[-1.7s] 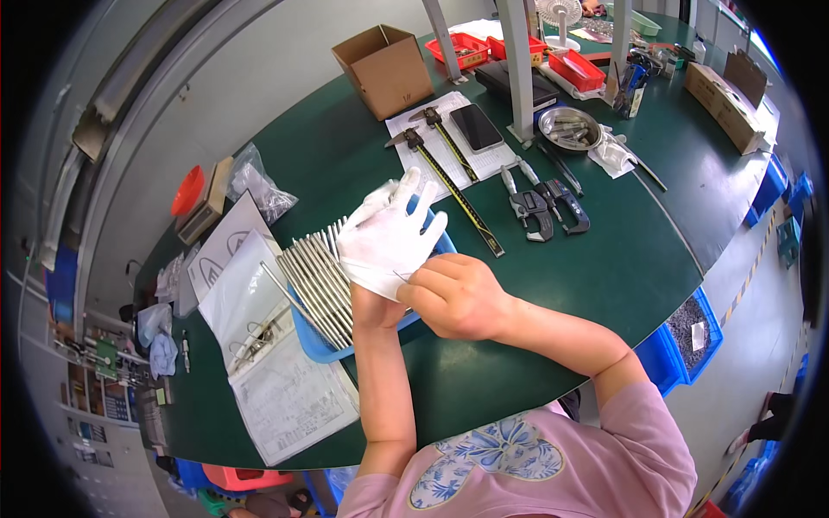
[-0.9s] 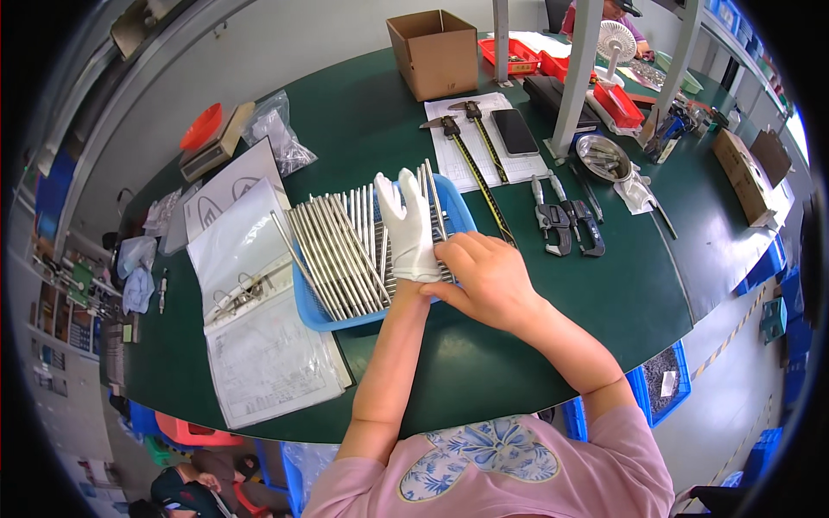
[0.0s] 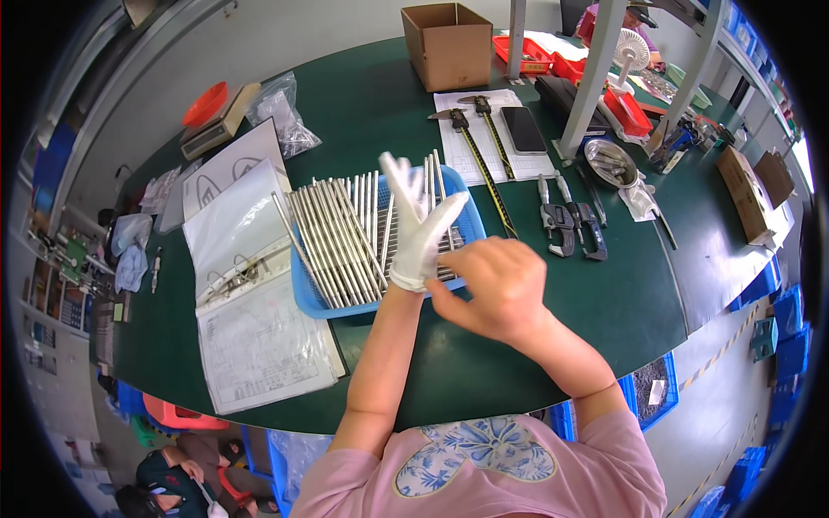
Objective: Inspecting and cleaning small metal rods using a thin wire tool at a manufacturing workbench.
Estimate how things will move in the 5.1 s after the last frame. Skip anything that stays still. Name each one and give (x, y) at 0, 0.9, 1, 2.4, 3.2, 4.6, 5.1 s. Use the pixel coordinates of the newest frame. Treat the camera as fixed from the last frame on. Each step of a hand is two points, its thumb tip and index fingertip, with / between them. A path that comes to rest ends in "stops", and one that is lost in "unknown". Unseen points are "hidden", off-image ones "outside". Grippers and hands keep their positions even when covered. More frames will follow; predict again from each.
thin metal wire pin: hidden (440, 248) (441, 247) hidden hidden (525, 219) (540, 218)
left hand: (461, 199)/(387, 157) (462, 219)/(445, 174) (465, 222)/(449, 176) (433, 187)/(411, 151) (400, 220)/(388, 225) unknown
right hand: (443, 275)/(457, 267) (436, 279)/(438, 262) (435, 278)/(436, 264) (457, 248)/(454, 234) (517, 193)/(508, 165) (545, 224)/(528, 219) (546, 216)/(536, 211)

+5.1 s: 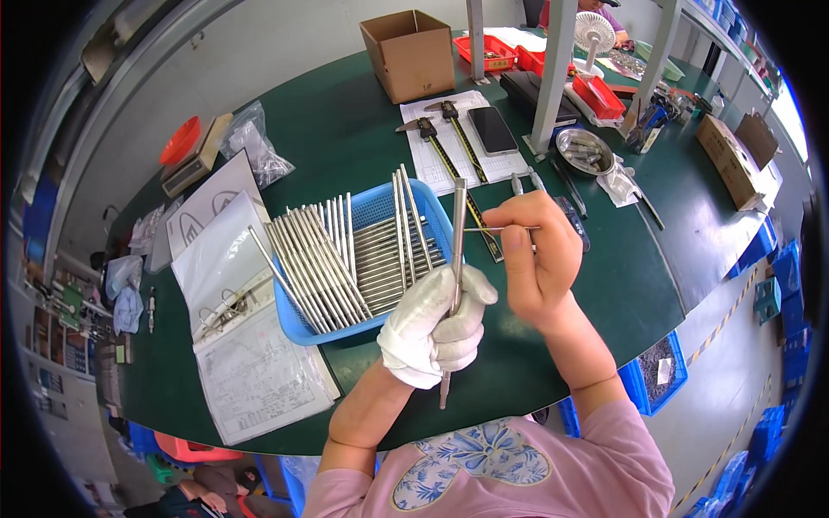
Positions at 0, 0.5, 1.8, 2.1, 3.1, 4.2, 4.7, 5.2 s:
thin metal wire pin: (501, 228) (484, 230) (471, 254) (465, 247) (420, 338) (426, 305) (514, 221) (511, 215)
steel rod: (453, 294) (450, 287) (438, 282) (435, 280) (344, 277) (340, 270) (442, 259) (461, 267)
left hand: (436, 269)/(487, 295) (434, 260)/(481, 282) (417, 257)/(462, 269) (418, 256)/(460, 272) (311, 225)/(322, 231) (312, 229)/(312, 253) (436, 268)/(464, 254) (459, 286)/(475, 258)
right hand: (507, 225)/(496, 220) (487, 228)/(488, 225) (472, 250)/(479, 253) (470, 252)/(475, 258) (419, 343)/(428, 339) (436, 291)/(429, 298) (516, 217)/(518, 215) (511, 214)/(519, 213)

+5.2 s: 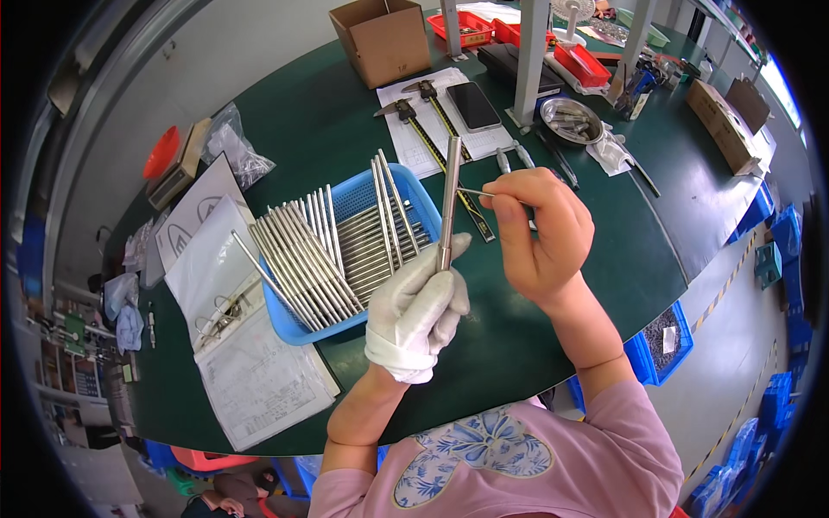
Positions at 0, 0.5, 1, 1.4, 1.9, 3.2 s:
thin metal wire pin: (491, 194) (491, 199) (479, 203) (491, 206) (465, 229) (420, 314)
steel rod: (444, 254) (445, 256) (443, 255) (443, 257) (427, 251) (341, 248)
left hand: (443, 274)/(460, 242) (443, 274)/(462, 241) (445, 271)/(455, 236) (435, 273)/(452, 237) (419, 265)/(442, 234) (312, 231)/(329, 196)
right hand: (492, 194)/(499, 192) (489, 196)/(499, 193) (480, 198)/(490, 199) (494, 201)/(502, 201) (473, 227)/(475, 221) (424, 305)/(429, 307)

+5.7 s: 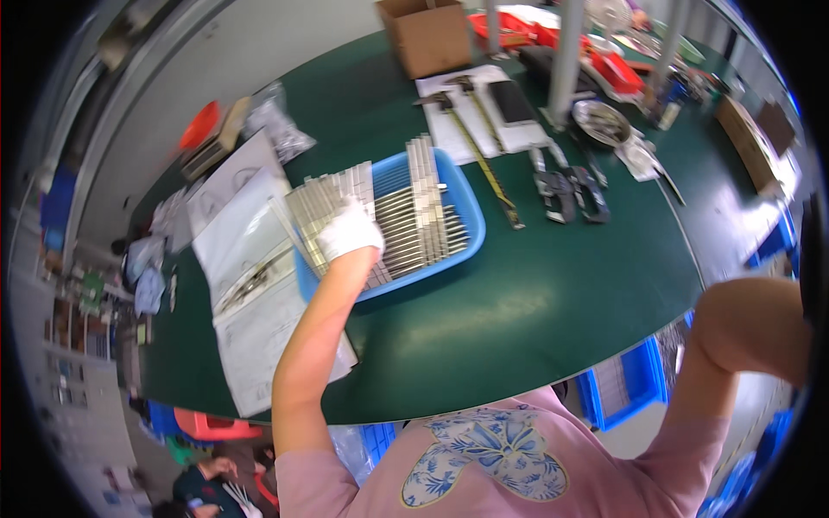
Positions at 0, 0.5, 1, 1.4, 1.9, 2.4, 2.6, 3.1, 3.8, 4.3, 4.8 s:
thin metal wire pin: hidden hidden hidden (468, 196) (460, 213) (460, 213) (490, 192) (485, 184) (498, 192) (474, 214) (449, 252)
steel rod: hidden hidden (361, 222) (385, 215) (426, 229) (436, 240) (453, 249) (460, 255) (450, 248) (436, 246) (433, 244)
left hand: (368, 219)/(351, 209) (368, 226)/(359, 219) (360, 213)/(356, 207) (375, 186)/(405, 187) (434, 205)/(444, 218) (441, 214)/(455, 229) (451, 225)/(476, 238) (459, 228)/(491, 228) (447, 228)/(468, 204) (425, 225)/(455, 197) (426, 215)/(448, 189)

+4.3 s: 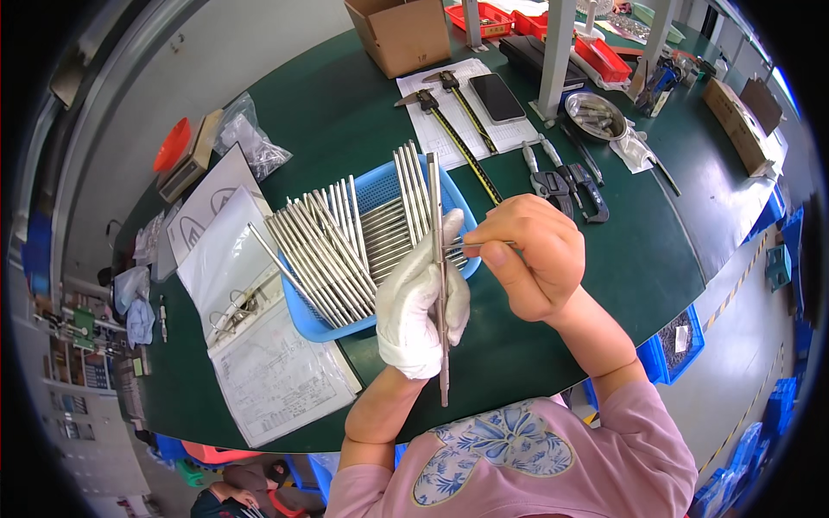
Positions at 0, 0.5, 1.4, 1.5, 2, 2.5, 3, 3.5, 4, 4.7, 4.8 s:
thin metal wire pin: (481, 245) (455, 287) (412, 353) (412, 353) (501, 263) (513, 227) (505, 227) (511, 216) (505, 205) (521, 215) (511, 230)
steel rod: (439, 278) (434, 272) (361, 271) (361, 271) (401, 250) (459, 266) (459, 265) (465, 261) (459, 256) (463, 270) (459, 269)
left hand: (426, 258)/(455, 219) (424, 243)/(446, 209) (317, 235)/(337, 195) (318, 234)/(339, 194) (387, 245)/(411, 199) (474, 272)/(465, 224) (471, 266)/(465, 220) (465, 267)/(466, 215) (458, 263)/(457, 212) (450, 259)/(490, 269) (446, 260)/(487, 264)
right hand: (480, 248)/(480, 242) (468, 231)/(474, 231) (424, 351)/(420, 348) (424, 351)/(421, 349) (496, 263)/(490, 260) (510, 228)/(513, 218) (503, 224)/(507, 214) (517, 208)/(515, 202) (508, 205)/(506, 197) (523, 219)/(537, 239) (517, 230)/(535, 245)

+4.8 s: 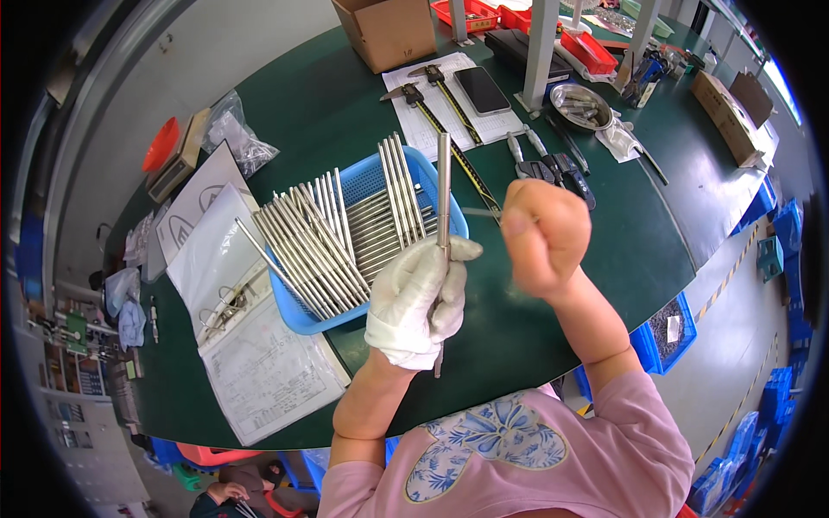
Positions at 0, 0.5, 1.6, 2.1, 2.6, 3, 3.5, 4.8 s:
thin metal wire pin: (494, 214) (466, 230) hidden (422, 308) (417, 317) (408, 311) (522, 210) (503, 180)
steel rod: (443, 254) (442, 254) (426, 245) (326, 251) (335, 249) (335, 246) (375, 169) hidden
left hand: (429, 245)/(471, 249) (424, 247)/(469, 249) (411, 226)/(451, 232) (284, 215)/(311, 195) (294, 217)/(323, 194) (297, 214)/(324, 196) (367, 142)/(376, 142) (322, 211)/(315, 213)
right hand: (499, 213)/(518, 228) (473, 234)/(491, 242) (458, 228)/(479, 236) (434, 310)/(448, 303) (427, 318)/(439, 312) (418, 325)/(432, 317) (532, 219)/(539, 230) (527, 192)/(496, 178)

